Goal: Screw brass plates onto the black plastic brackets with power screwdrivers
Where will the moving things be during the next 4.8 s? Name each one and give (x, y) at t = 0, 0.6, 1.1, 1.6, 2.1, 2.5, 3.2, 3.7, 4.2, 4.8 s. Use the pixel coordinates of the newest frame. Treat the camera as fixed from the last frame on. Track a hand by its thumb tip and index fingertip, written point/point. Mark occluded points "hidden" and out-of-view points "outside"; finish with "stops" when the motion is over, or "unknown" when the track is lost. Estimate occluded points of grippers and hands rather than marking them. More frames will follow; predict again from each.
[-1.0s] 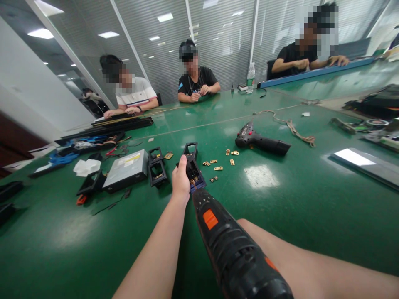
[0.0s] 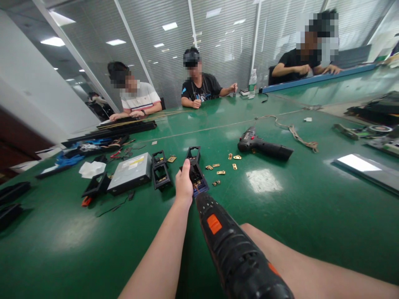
black and orange power screwdriver: (236, 252) (235, 252) (234, 252) (232, 252) (230, 251) (229, 251) stops
right hand: outside/(201, 272) outside/(200, 276) outside/(203, 280) outside/(202, 276) outside/(205, 280) outside/(201, 278) outside/(206, 276) outside/(204, 277) outside/(202, 276) outside/(205, 274)

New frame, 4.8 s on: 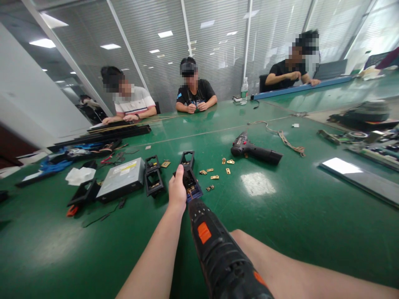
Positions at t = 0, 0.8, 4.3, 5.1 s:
right hand: outside/(199, 285) outside/(197, 287) outside/(206, 290) outside/(207, 284)

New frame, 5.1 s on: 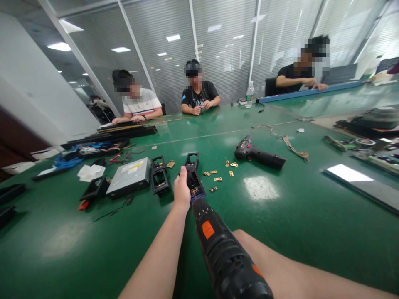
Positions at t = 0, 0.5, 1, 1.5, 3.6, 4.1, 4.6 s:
black and orange power screwdriver: (225, 253) (218, 248) (220, 246) (221, 246) (230, 254) (226, 259) (226, 261)
right hand: outside/(209, 278) outside/(229, 281) outside/(220, 277) outside/(218, 272) outside/(227, 274) outside outside

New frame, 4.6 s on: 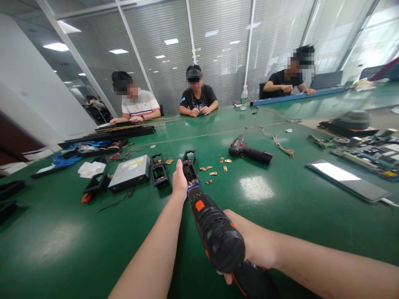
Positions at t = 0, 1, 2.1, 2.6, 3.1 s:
right hand: outside/(221, 266) outside/(223, 267) outside/(222, 267) outside/(222, 265) (211, 298)/(220, 253)

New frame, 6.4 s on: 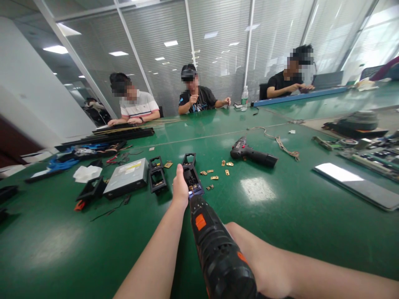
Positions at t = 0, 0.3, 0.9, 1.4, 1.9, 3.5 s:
right hand: outside/(221, 277) outside/(208, 276) outside/(208, 274) outside/(216, 281) outside/(206, 272) outside/(203, 280)

